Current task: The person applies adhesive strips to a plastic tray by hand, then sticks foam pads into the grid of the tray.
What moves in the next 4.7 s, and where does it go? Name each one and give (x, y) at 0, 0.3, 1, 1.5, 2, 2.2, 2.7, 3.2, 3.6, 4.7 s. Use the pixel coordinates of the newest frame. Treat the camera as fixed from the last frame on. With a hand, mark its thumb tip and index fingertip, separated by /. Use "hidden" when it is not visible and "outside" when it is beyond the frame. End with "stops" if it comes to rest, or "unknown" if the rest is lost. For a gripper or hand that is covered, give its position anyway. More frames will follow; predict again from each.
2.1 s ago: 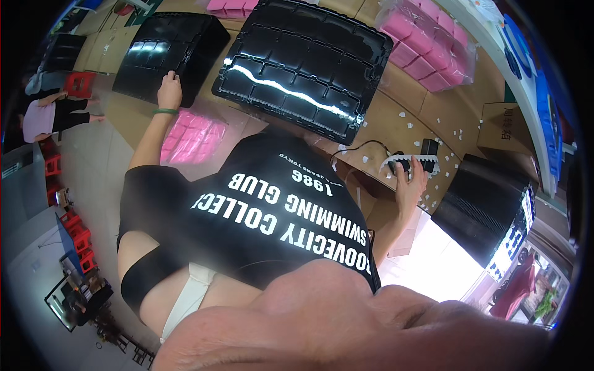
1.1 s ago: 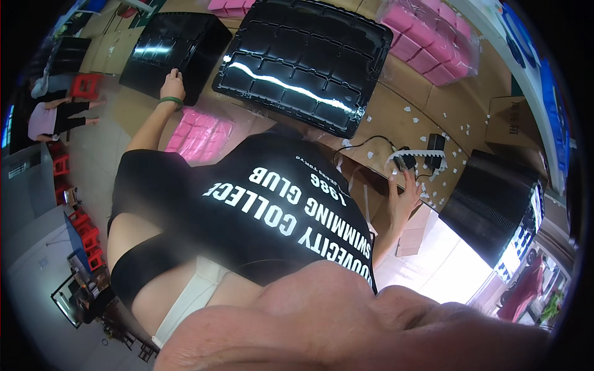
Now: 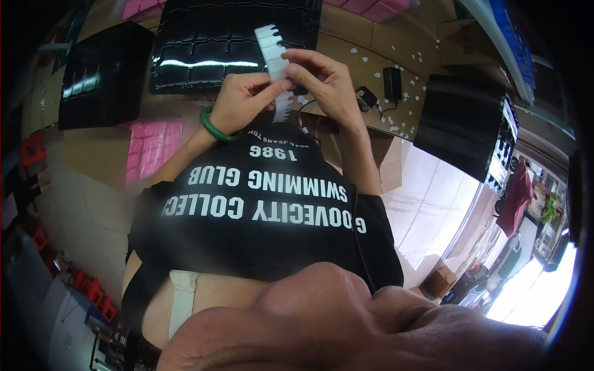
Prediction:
white adhesive tab strip: (277, 69) (223, 72) (191, 96) (182, 102) (222, 97) (228, 102) (230, 115) (244, 87) stops
left hand: (285, 95)/(286, 89) (206, 60)/(222, 52) (222, 96)/(226, 90) (207, 107)/(212, 102) (230, 101)/(239, 100) (236, 97)/(245, 97) (240, 93)/(241, 89) (245, 89)/(239, 85) (250, 88)/(255, 86) (255, 88)/(260, 87)
right hand: (287, 74)/(281, 64) (274, 99)/(270, 87) (252, 104)/(250, 96) (245, 107)/(242, 91) (258, 87)/(252, 76) (259, 88)/(253, 77) (272, 85)/(273, 78) (268, 90)/(272, 86) (305, 74)/(306, 71) (300, 72)/(304, 73)

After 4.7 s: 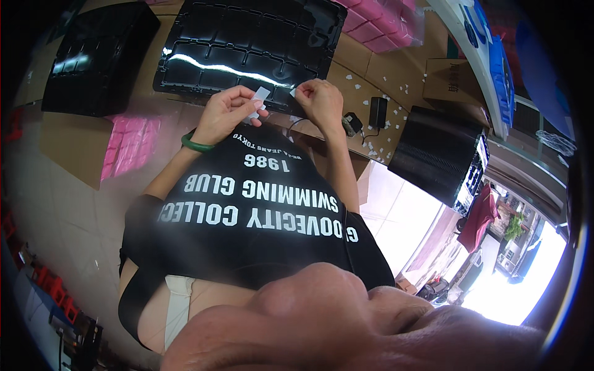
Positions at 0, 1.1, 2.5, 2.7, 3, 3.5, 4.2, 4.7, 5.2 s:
white adhesive tab strip: (256, 104) (255, 113) (183, 103) (184, 99) (180, 93) (216, 74) (188, 54) (184, 51) (182, 57)
left hand: (258, 103)/(261, 102) (260, 123)/(252, 93) (182, 107)/(183, 90) (183, 104)/(186, 91) (179, 96)/(187, 92) (209, 78)/(208, 74) (194, 59)/(187, 55) (187, 55)/(180, 56) (182, 59)/(176, 62)
right hand: (299, 92)/(301, 93) (262, 117)/(261, 112) (202, 65)/(206, 64) (197, 75)/(201, 72) (274, 93)/(277, 94) (230, 78)/(230, 74) (201, 46)/(202, 44) (190, 43)/(192, 40) outside

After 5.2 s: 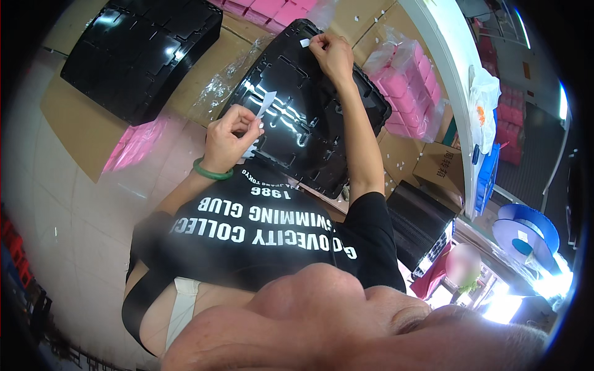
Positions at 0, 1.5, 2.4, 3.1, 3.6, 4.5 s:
white adhesive tab strip: (259, 121) (259, 106) (326, 147) (320, 148) (337, 160) (329, 165)
left hand: (259, 123)/(252, 122) (255, 117)/(249, 117) (322, 168)/(321, 157) (322, 154)/(319, 145) (341, 164)/(339, 157) (335, 159)/(335, 166)
right hand: (313, 44)/(315, 44) (315, 42)/(316, 43) (330, 161)/(327, 158) (382, 127)/(383, 125) (354, 179)/(356, 171) (381, 126)/(383, 125)

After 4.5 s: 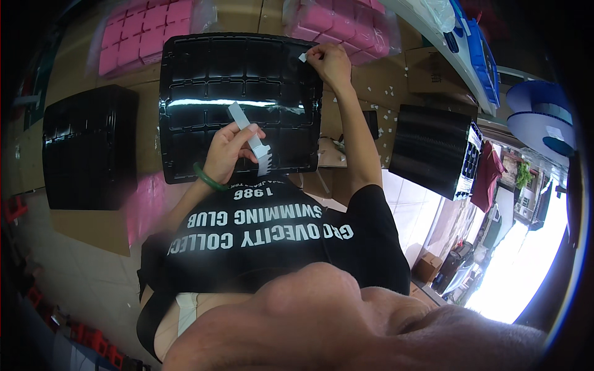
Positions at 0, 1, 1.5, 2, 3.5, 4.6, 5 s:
white adhesive tab strip: (251, 136) (255, 155) (256, 162) (248, 164) (382, 94) (388, 110) (388, 110)
pink foam pad sheet: (145, 35) (145, 35) (145, 35) (145, 35) (145, 35) (131, 38) (221, 16)
left hand: (252, 127)/(260, 133) (259, 140)/(266, 145) (260, 146)/(266, 146) (251, 145)/(256, 149) (143, 64)/(146, 53) (163, 17)/(163, 5) (142, 52)/(147, 38)
right hand: (310, 57)/(312, 55) (301, 60)/(304, 56) (311, 52)/(313, 50) (312, 54)/(317, 49) (379, 110)/(382, 109) (185, 11)/(184, 1) (307, 46)/(303, 40)

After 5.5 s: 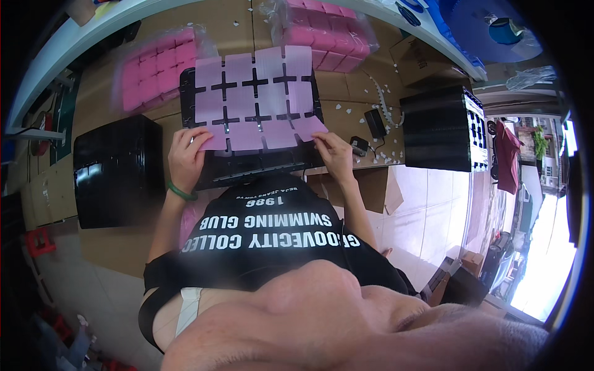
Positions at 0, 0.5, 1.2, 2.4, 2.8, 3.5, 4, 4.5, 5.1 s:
pink foam pad sheet: (255, 100) (260, 109) (258, 115) (257, 115) (254, 116) (256, 114) (257, 115) stops
left hand: (202, 147)/(209, 135) (211, 159)/(217, 146) (213, 174)/(221, 159) (234, 164)/(226, 151) (215, 158)/(207, 158) (212, 151)/(200, 138) (218, 165)/(217, 157) (213, 161)/(189, 132) (208, 91)/(178, 75)
right hand: (317, 141)/(315, 135) (322, 148)/(320, 142) (322, 157)/(318, 150) (313, 155)/(308, 148) (310, 153)/(306, 146) (310, 152)/(306, 146) (310, 153)/(306, 147) (312, 144)/(328, 117) (296, 84)/(319, 62)

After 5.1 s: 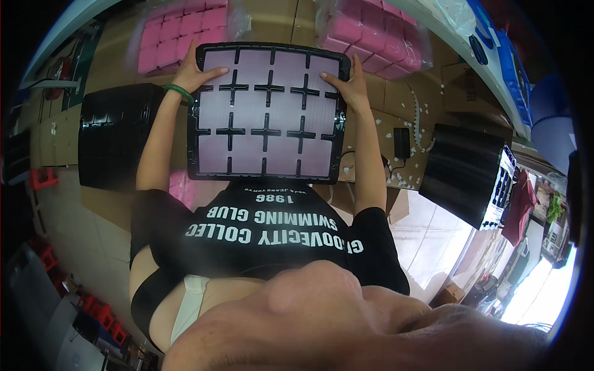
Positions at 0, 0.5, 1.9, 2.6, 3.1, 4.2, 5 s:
white adhesive tab strip: (417, 119) (417, 119) (417, 119) (417, 119) (417, 119) (417, 119) (386, 116)
black plastic grid tray: (269, 111) (269, 111) (269, 111) (269, 111) (86, 219) (129, 155) (129, 155)
pink foam pad sheet: (269, 110) (269, 110) (269, 110) (269, 110) (88, 215) hidden hidden
left hand: (221, 67)/(194, 42) (217, 66)/(196, 39) (216, 56)/(205, 41) (203, 145)/(185, 121) (55, 220)/(47, 196) (158, 159)/(150, 145) (287, 149)/(294, 128)
right hand: (323, 78)/(356, 58) (322, 71)/(352, 50) (322, 67)/(362, 50) (320, 152)/(368, 125) (306, 151)/(352, 123) (389, 137)/(398, 133) (391, 128)/(397, 120)

